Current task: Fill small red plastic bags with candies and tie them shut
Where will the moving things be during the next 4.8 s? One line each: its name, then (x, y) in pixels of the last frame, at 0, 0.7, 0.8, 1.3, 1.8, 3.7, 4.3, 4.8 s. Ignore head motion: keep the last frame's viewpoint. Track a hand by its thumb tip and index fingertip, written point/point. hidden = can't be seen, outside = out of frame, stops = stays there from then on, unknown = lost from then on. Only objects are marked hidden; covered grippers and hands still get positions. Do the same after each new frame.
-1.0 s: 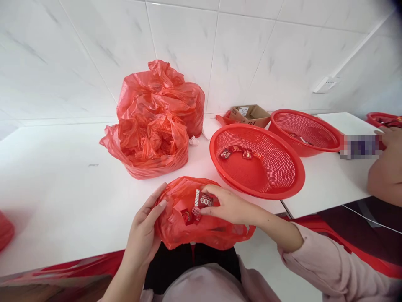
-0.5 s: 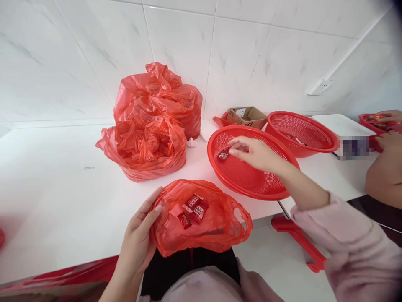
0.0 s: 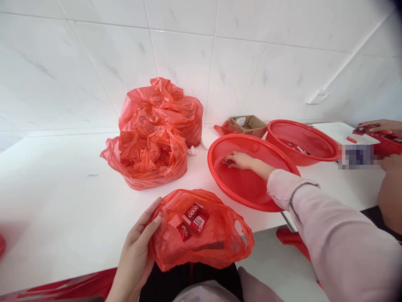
small red plastic bag: (200, 231) (200, 230) (200, 231) (199, 232) (198, 234) (169, 279) outside (171, 297)
red and white wrapped candies: (195, 217) (196, 219) (192, 219) (189, 220) (188, 218) (161, 246) hidden hidden
handful of red wrapped candies: (228, 162) (216, 206) (201, 223) (195, 238) (195, 236) (166, 285) hidden hidden
small red wrapped candies: (248, 167) (248, 167) (248, 167) (248, 167) (243, 160) (161, 272) hidden hidden
left hand: (163, 214)/(160, 198) (166, 213)/(161, 196) (168, 214)/(163, 196) (165, 215)/(159, 198) (165, 215)/(159, 198) (122, 252)/(111, 268) outside (191, 204)/(194, 200)
right hand: (226, 167)/(225, 163) (215, 208)/(224, 212) (200, 220)/(210, 223) (231, 156)/(228, 150) (239, 165)/(236, 161) outside (259, 210)/(263, 192) (104, 220)/(95, 220)

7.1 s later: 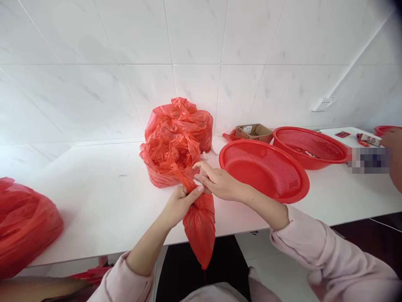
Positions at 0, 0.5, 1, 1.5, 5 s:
small red plastic bag: (200, 222) (201, 201) (194, 226) (191, 217) hidden
left hand: (205, 187)/(212, 193) (196, 194)/(198, 192) (189, 191)/(192, 184) (194, 199)/(199, 199) (229, 190)/(217, 181)
right hand: (196, 176)/(193, 173) (210, 198)/(206, 191) (198, 204)/(195, 196) (201, 200)/(201, 202) (302, 157)/(309, 155)

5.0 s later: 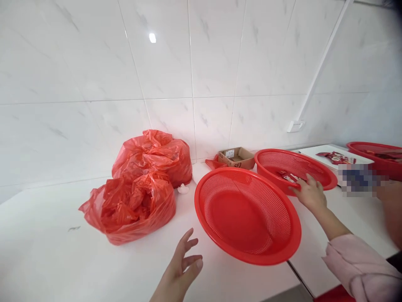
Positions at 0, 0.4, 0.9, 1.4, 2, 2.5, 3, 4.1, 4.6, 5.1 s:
small red plastic bag: hidden hidden hidden hidden hidden hidden (130, 258) (164, 267) (174, 301) outside
red plastic colander basket: (247, 215) (260, 208) (291, 178) stops
red plastic colander basket: (295, 171) (311, 200) (341, 256) (249, 224) (243, 213) stops
left hand: (200, 253)/(192, 231) (229, 221)/(220, 209) (238, 238)/(234, 224) (123, 209)/(120, 197) (129, 178)/(127, 182) (130, 204)/(128, 194) (102, 252)/(105, 257) outside/(139, 281) (93, 296)/outside (109, 300)/(118, 295)

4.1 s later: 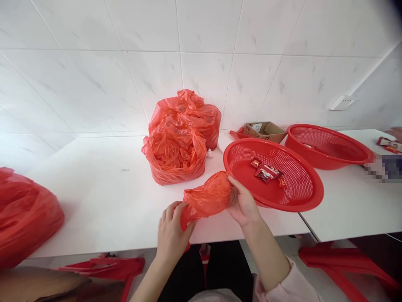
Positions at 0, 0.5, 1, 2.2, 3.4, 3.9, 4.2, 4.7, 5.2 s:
small red plastic bag: (207, 199) (217, 219) (205, 226) (198, 210) (216, 227) (212, 208) (207, 212) (206, 215) (202, 212)
small orange-red wrapped candy: hidden hidden hidden hidden (232, 239) (225, 217) stops
pink and dark red candy packets: (267, 173) (267, 173) (267, 173) (267, 173) (263, 175) (246, 175) (208, 197) (217, 197) (211, 205)
left hand: (189, 220)/(185, 206) (161, 206)/(163, 212) (178, 207)/(179, 208) (163, 218)/(173, 198) (191, 210)/(186, 194) (199, 198)/(186, 184) (191, 212)/(181, 190) (183, 217)/(184, 192) (182, 212)/(180, 191)
right hand: (228, 177)/(226, 175) (240, 206)/(238, 198) (200, 224)/(189, 223) (220, 223)/(210, 201) (262, 185)/(259, 169) (243, 174)/(237, 178) (203, 200)/(202, 199) (212, 199)/(209, 198) (226, 215)/(214, 203)

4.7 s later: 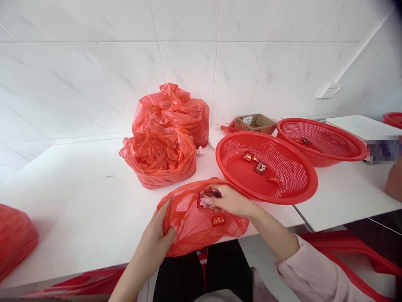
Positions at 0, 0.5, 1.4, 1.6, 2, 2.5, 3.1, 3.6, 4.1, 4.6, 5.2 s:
small red plastic bag: (198, 218) (193, 216) (202, 215) (202, 215) (202, 212) (196, 217) (196, 217) (201, 217) (197, 221) (193, 225) (169, 224)
pink and dark red candy packets: (208, 199) (202, 207) (207, 205) (207, 205) (205, 207) (199, 216) (203, 213) (204, 210) (204, 208) (207, 215) hidden
red, gold and white wrapped candies: (256, 163) (256, 163) (250, 157) (252, 159) (230, 170) (192, 207) (193, 219) (195, 221) (196, 224) (196, 225) hidden
thin red wrapped candy: (274, 180) (274, 180) (274, 180) (274, 180) (274, 180) (274, 180) (274, 180) (270, 183) (202, 205) hidden hidden
left hand: (172, 224)/(172, 196) (171, 218)/(168, 195) (177, 217)/(172, 198) (177, 216)/(172, 198) (177, 216)/(169, 196) (174, 221)/(165, 194) (170, 226)/(164, 199) (170, 228)/(165, 201) (170, 234)/(162, 203) (138, 248)/(147, 218) (95, 190)/(59, 134)
right hand: (202, 201)/(200, 200) (218, 217)/(204, 206) (244, 160)/(248, 155) (244, 160)/(245, 157) (219, 167)/(217, 168) (195, 196)/(191, 191) (208, 192)/(201, 186) (261, 182)/(264, 181) (206, 212)/(198, 195) (241, 218)/(240, 224) (239, 148)/(234, 139)

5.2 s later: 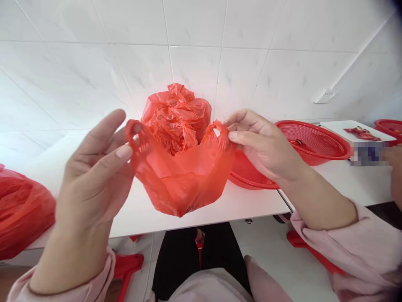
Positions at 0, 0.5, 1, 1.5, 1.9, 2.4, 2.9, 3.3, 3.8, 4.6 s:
small red plastic bag: (182, 178) (189, 196) (187, 191) (178, 190) (187, 183) (193, 197) (192, 210) (199, 218) (191, 206) (189, 209)
left hand: (141, 151)/(123, 116) (203, 169)/(203, 152) (188, 148)/(193, 149) (189, 158)/(187, 171) (177, 171)/(189, 167) (165, 192)/(177, 182) (161, 177)/(182, 177) (200, 192)/(205, 190) (185, 181)/(188, 182) (185, 187)/(182, 186)
right hand: (231, 134)/(227, 128) (181, 152)/(173, 148) (196, 153)/(194, 146) (191, 175)/(187, 170) (193, 159)/(182, 157) (222, 162)/(221, 170) (213, 151)/(214, 162) (184, 158)/(188, 168) (194, 180)/(193, 172) (188, 197)/(191, 189)

